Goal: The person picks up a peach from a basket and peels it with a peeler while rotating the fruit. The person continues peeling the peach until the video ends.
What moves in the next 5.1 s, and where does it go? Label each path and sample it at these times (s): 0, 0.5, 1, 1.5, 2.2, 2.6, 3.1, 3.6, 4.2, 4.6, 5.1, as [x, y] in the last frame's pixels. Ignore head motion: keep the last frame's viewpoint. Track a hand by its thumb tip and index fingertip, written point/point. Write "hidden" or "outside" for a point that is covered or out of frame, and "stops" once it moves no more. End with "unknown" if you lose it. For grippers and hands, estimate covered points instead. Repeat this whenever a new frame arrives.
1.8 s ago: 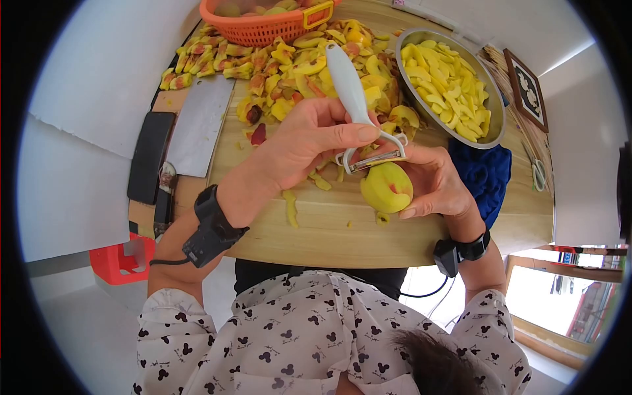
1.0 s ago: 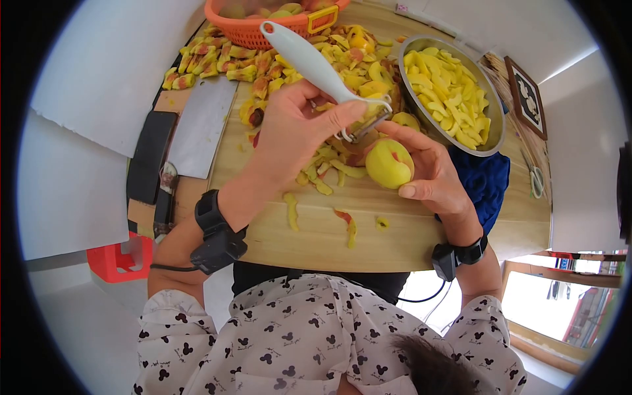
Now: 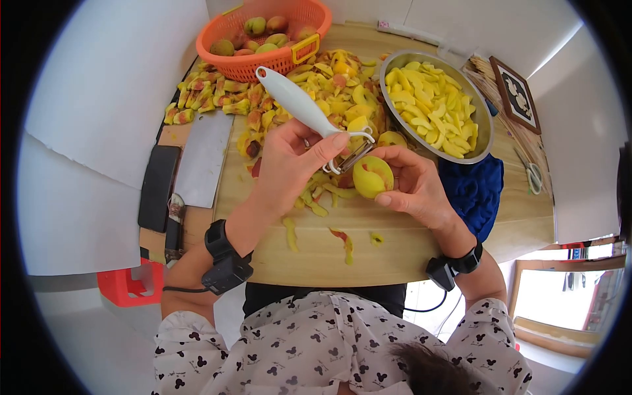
white Y-shaped peeler: [315, 118] [317, 119] [320, 122] [315, 120] [336, 136] [339, 137] [341, 139] [338, 137] [334, 132] [334, 132] [337, 137]
partly peeled yellow-green peach: [373, 177] [376, 173] [376, 172] [374, 168] [373, 169] [374, 178] [370, 183] [369, 182] [372, 179] [372, 184] [371, 191]
left hand: [342, 139]/[340, 132] [345, 142]/[344, 134] [345, 143]/[342, 136] [340, 138]/[339, 131] [358, 168]/[360, 144] [363, 176]/[365, 154] [360, 174]/[361, 159] [352, 162]/[355, 154] [351, 160]/[354, 150] [350, 162]/[355, 149] [351, 167]/[358, 151]
right hand: [378, 200]/[370, 157] [381, 193]/[375, 154] [381, 193]/[373, 152] [383, 192]/[370, 147] [377, 190]/[370, 152] [372, 198]/[369, 160] [369, 204]/[372, 172] [372, 201]/[370, 169] [373, 201]/[370, 158] [379, 208]/[370, 158] [379, 218]/[368, 166]

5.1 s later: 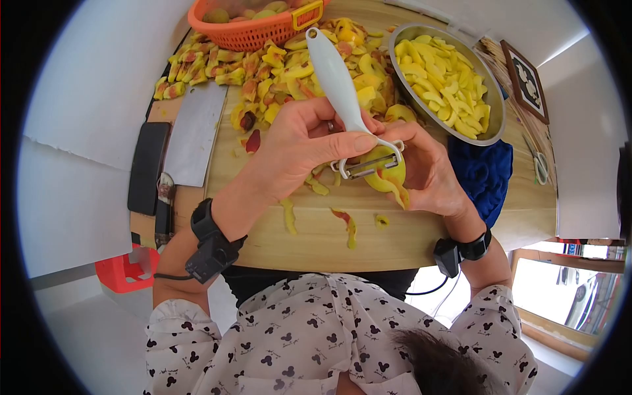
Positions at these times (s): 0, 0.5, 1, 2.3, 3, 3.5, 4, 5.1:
white Y-shaped peeler: [348, 106] [350, 108] [345, 104] [328, 87] [345, 99] [344, 103] [342, 103] [328, 88]
partly peeled yellow-green peach: [383, 169] [383, 178] [384, 185] [385, 144] [384, 147] [385, 155] [389, 163] [390, 146]
left hand: [364, 141]/[371, 123] [367, 144]/[373, 130] [362, 140]/[367, 124] [346, 111]/[352, 100] [371, 140]/[372, 119] [364, 132]/[367, 121] [356, 125]/[363, 117] [347, 113]/[357, 99]
right hand: [391, 199]/[380, 141] [387, 203]/[377, 153] [395, 209]/[372, 156] [389, 174]/[381, 116] [387, 176]/[381, 121] [390, 183]/[380, 128] [397, 196]/[381, 130] [400, 174]/[378, 122]

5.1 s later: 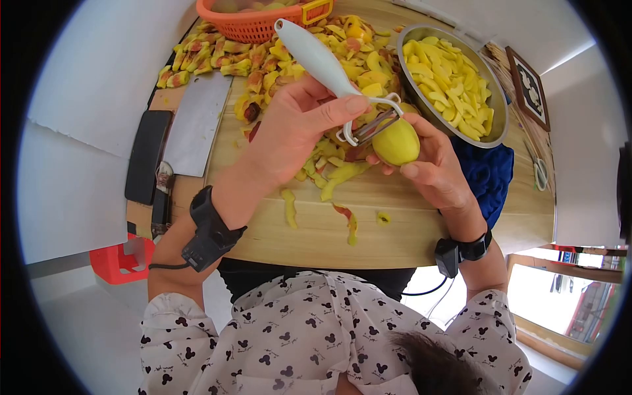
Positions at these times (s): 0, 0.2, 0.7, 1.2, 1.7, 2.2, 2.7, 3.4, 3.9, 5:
white Y-shaped peeler: [337, 81] [346, 88] [349, 91] [347, 94] [344, 87] [324, 71] [320, 65] [337, 82] [344, 88] [343, 89]
partly peeled yellow-green peach: [396, 142] [395, 141] [399, 154] [401, 158] [398, 156] [400, 142] [394, 138] [385, 142] stops
left hand: [355, 106]/[365, 93] [368, 122]/[374, 105] [362, 116]/[371, 106] [360, 111]/[369, 106] [362, 115]/[364, 109] [354, 99]/[352, 91] [357, 97]/[352, 78] [361, 107]/[363, 101] [366, 111]/[367, 108] [365, 111]/[365, 107]
right hand: [406, 170]/[385, 118] [403, 170]/[386, 117] [406, 185]/[384, 121] [411, 190]/[387, 122] [410, 186]/[386, 120] [412, 171]/[386, 111] [401, 166]/[385, 111] [393, 167]/[385, 119] stops

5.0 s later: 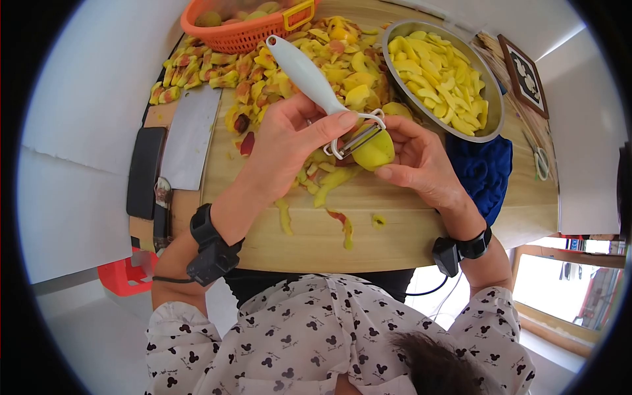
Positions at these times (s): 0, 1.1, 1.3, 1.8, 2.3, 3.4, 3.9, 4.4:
white Y-shaped peeler: [324, 96] [323, 96] [323, 97] [325, 98] [329, 101] [338, 106] [333, 103] [329, 99]
left hand: [347, 117]/[349, 112] [347, 121]/[347, 111] [345, 121]/[346, 112] [352, 124]/[351, 111] [359, 130]/[355, 113] [366, 143]/[363, 126] unknown
right hand: [381, 172]/[371, 121] [380, 172]/[368, 125] [380, 172]/[368, 126] [380, 171]/[372, 124] [377, 171]/[373, 125] [373, 172]/[379, 139] [374, 171]/[378, 140] [377, 171]/[377, 132]

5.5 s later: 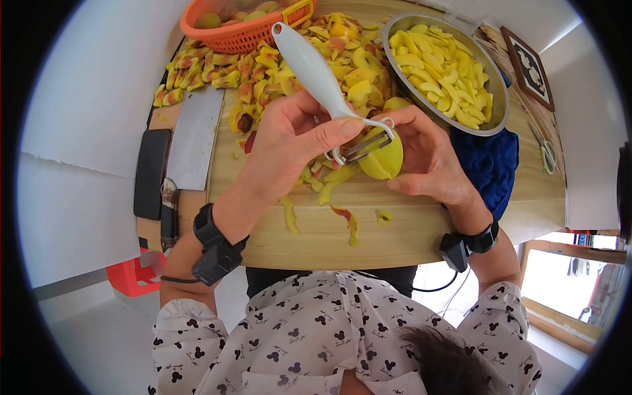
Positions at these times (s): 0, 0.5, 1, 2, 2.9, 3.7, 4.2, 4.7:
white Y-shaped peeler: [330, 95] [337, 103] [336, 103] [292, 70] [333, 97] [345, 106] [336, 101] [332, 97]
partly peeled yellow-green peach: [380, 155] [382, 165] [384, 171] [384, 141] [380, 141] [377, 155] stops
left hand: [350, 125]/[352, 113] [356, 135]/[361, 117] [352, 127]/[359, 119] [332, 99]/[325, 79] [365, 140]/[366, 109] [370, 146]/[370, 125] [356, 133]/[359, 118] [351, 125]/[357, 109]
right hand: [390, 185]/[380, 121] [397, 192]/[378, 130] [401, 202]/[380, 138] [400, 170]/[375, 111] [387, 167]/[377, 117] [381, 178]/[378, 138] [380, 178]/[377, 134] [386, 183]/[378, 123]

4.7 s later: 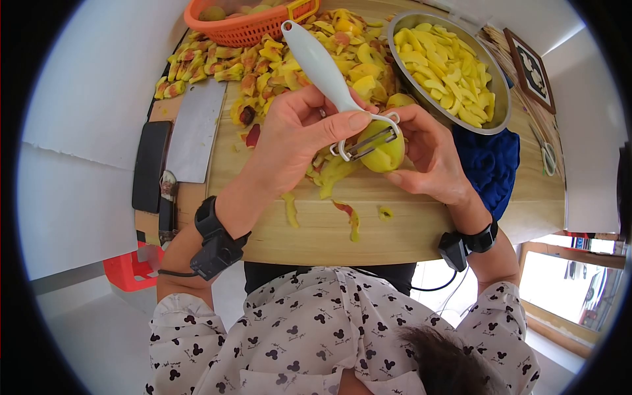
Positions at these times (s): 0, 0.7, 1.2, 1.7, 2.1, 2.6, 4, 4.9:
white Y-shaped peeler: [338, 90] [338, 91] [328, 83] [313, 73] [323, 78] [340, 92] [333, 85] [324, 77]
partly peeled yellow-green peach: [381, 147] [383, 158] [386, 155] [388, 124] [385, 127] [386, 131] [386, 146] [382, 134]
left hand: [357, 117]/[362, 102] [353, 112]/[363, 102] [351, 108]/[353, 104] [330, 89]/[341, 80] [350, 108]/[352, 92] [369, 137]/[372, 108] [358, 119]/[361, 104] [355, 114]/[357, 89]
right hand: [389, 178]/[382, 117] [396, 186]/[383, 123] [401, 185]/[379, 121] [395, 150]/[392, 96] [392, 154]/[391, 101] [389, 158]/[390, 108] [389, 171]/[387, 118] [390, 157]/[384, 108]

